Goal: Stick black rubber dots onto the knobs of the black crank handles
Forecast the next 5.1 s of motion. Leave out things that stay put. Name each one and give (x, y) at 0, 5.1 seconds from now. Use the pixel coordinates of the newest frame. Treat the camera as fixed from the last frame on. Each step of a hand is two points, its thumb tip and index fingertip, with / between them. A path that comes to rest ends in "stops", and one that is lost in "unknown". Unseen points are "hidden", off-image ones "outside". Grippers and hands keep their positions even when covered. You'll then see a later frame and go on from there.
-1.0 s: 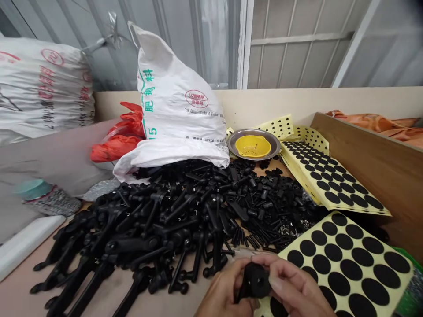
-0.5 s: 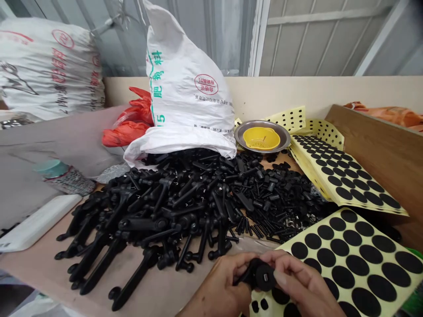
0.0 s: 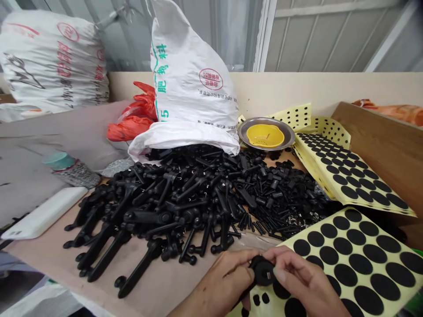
black crank handle: (256, 270) (240, 278)
left hand: (261, 270)/(281, 279) (247, 287)/(251, 269)

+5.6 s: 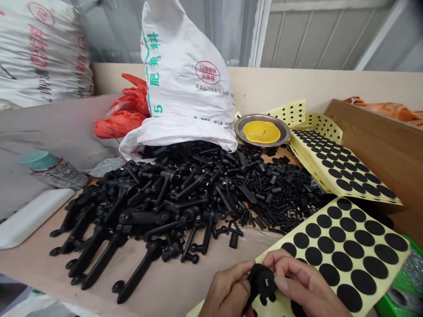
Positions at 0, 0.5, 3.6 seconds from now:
black rubber dot: (266, 283) (266, 282) (294, 301)
right hand: (276, 278)/(283, 291) (273, 275)/(280, 289) (304, 292)/(304, 303)

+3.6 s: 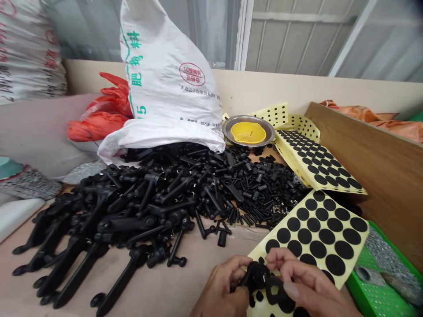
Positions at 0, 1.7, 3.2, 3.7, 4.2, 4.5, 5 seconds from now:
black rubber dot: (276, 290) (263, 283) hidden hidden hidden hidden hidden
left hand: (250, 294)/(256, 268) (252, 282)/(255, 268) unknown
right hand: (284, 280)/(285, 290) (271, 276)/(274, 286) unknown

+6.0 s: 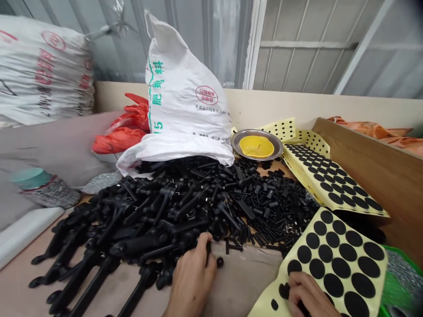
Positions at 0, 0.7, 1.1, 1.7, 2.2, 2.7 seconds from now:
black crank handle: (206, 250) (235, 288) (263, 299) (262, 310) stops
black rubber dot: hidden hidden (301, 290) (280, 314) (276, 315) (272, 312)
left hand: (206, 257)/(212, 243) (238, 290)/(240, 267) (251, 309)/(250, 288) outside/(277, 298) outside/(280, 305) outside/(283, 310)

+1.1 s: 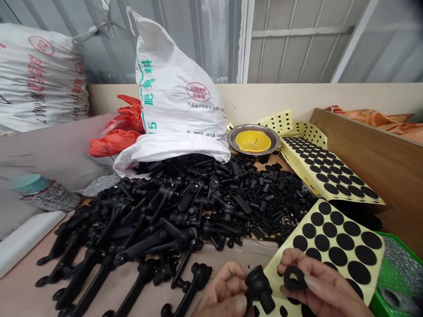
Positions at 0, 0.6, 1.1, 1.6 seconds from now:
black crank handle: (256, 289) (256, 299) stops
black rubber dot: (294, 279) (273, 302) (269, 303) (265, 301)
left hand: (243, 298)/(244, 279) (262, 315)/(272, 287) outside/(274, 294) outside/(276, 298)
right hand: (304, 273)/(299, 281) (286, 292)/(287, 304) (277, 291)/(280, 303) (274, 291)/(283, 308)

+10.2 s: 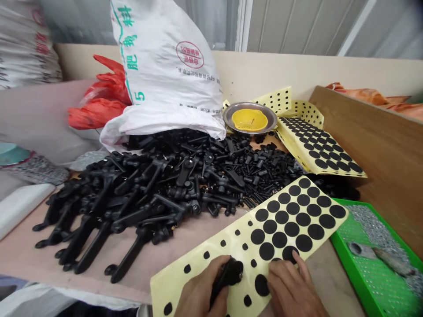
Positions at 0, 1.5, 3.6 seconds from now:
black rubber dot: (262, 284) (263, 279) (257, 277)
right hand: (276, 284)/(265, 284) (278, 277)/(278, 287) (274, 284)/(272, 292)

